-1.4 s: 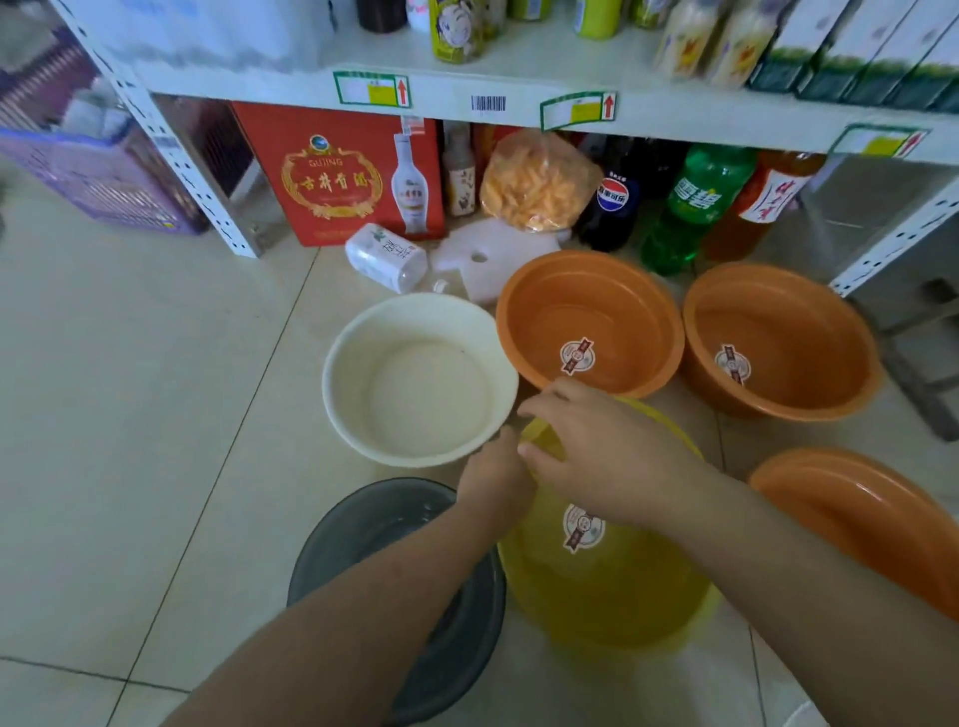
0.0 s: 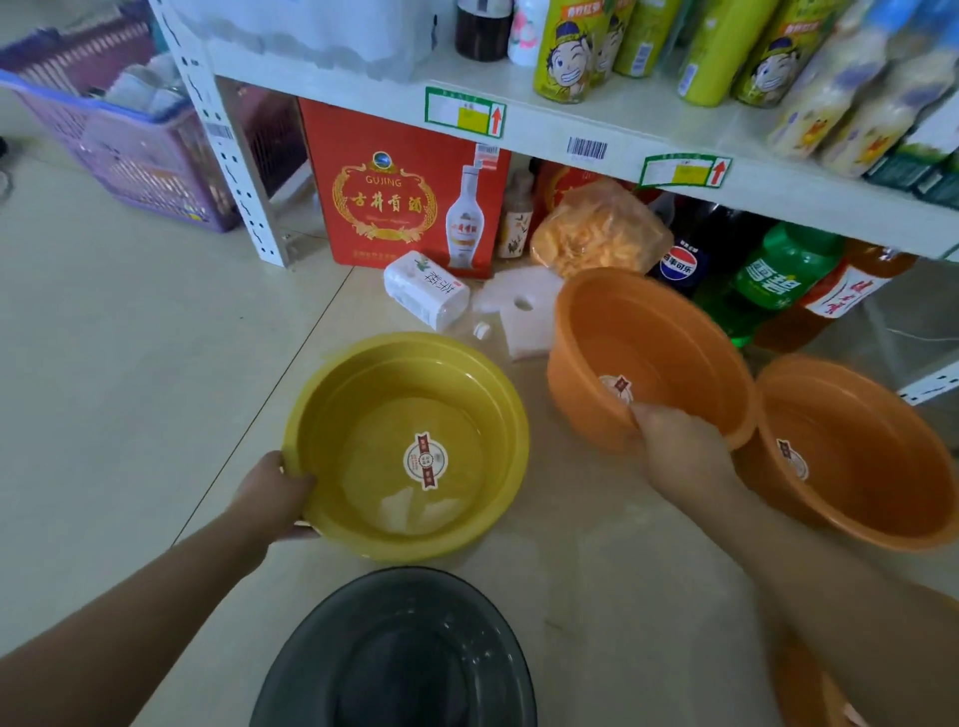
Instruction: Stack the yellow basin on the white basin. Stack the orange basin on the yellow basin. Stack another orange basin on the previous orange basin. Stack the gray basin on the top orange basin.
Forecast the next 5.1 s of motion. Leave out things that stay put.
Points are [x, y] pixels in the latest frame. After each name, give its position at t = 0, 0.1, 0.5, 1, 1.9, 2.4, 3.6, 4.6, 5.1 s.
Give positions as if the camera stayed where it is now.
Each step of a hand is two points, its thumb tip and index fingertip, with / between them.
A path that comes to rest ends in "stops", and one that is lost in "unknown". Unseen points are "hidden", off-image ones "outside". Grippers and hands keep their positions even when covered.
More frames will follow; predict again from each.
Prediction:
yellow plastic basin: [406, 445] [430, 444] hidden hidden hidden hidden hidden hidden hidden
orange plastic basin: [650, 364] [642, 315] [511, 444] [517, 461] hidden hidden hidden hidden hidden
orange plastic basin: [850, 451] [850, 451] [850, 451] [850, 451] [663, 452] [624, 490] hidden hidden hidden
orange plastic basin: [817, 687] [817, 687] [817, 687] [817, 687] [817, 687] [817, 687] [682, 531] [642, 518] [606, 481]
gray translucent basin: [396, 663] [396, 663] [396, 663] [396, 663] [396, 663] [396, 663] [430, 722] [605, 496] [569, 464]
left hand: [314, 476]/[303, 460] [346, 471]/[325, 458] [384, 450]/[416, 491] [441, 494]/[424, 492] [522, 506]/[520, 519] [561, 529]/[511, 483] [430, 589]/[432, 592] [569, 484]/[530, 487] [508, 452]/[475, 458]
right hand: [646, 439]/[632, 423] [625, 433]/[618, 410] [538, 547]/[513, 533] [744, 499]/[765, 455] [698, 600]/[662, 584] outside/[860, 686] [667, 577]/[642, 537] [733, 496]/[718, 508] [701, 453]/[686, 485]

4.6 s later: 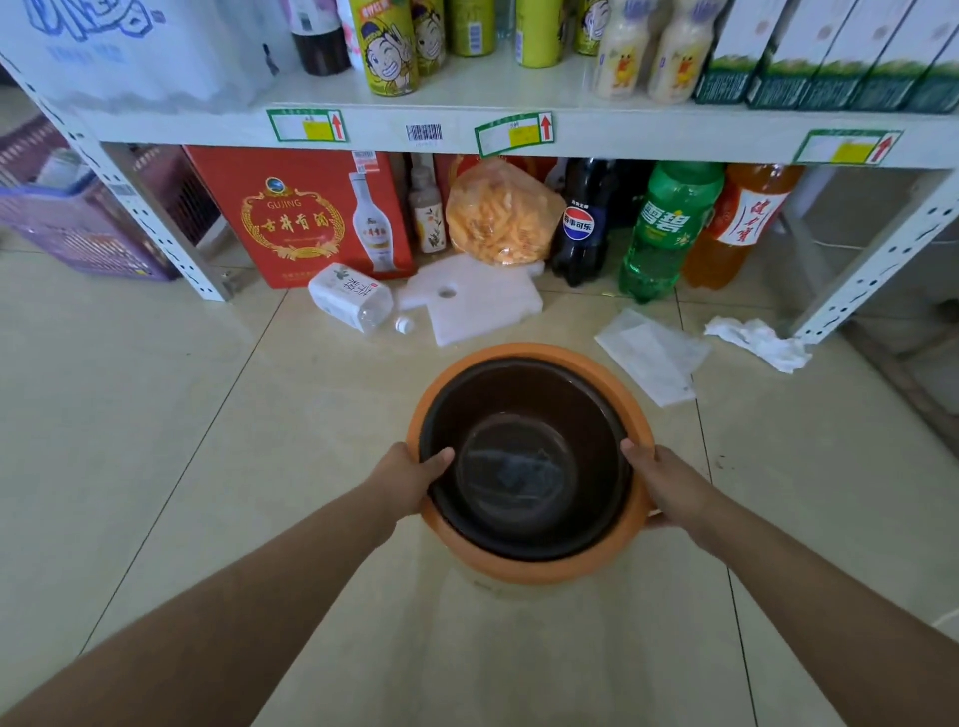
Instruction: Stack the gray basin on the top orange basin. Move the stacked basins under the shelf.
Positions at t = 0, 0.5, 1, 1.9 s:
orange plastic basin: [530, 468] [471, 435] [107, 365] [86, 315]
gray translucent basin: [523, 457] [468, 425] [99, 353] [83, 309]
left hand: [454, 447]/[430, 457] [377, 424]/[357, 436] [17, 365]/[24, 381] [14, 333]/[25, 350]
right hand: [617, 433]/[624, 449] [562, 395]/[573, 430] [241, 311]/[271, 329] [174, 278]/[205, 296]

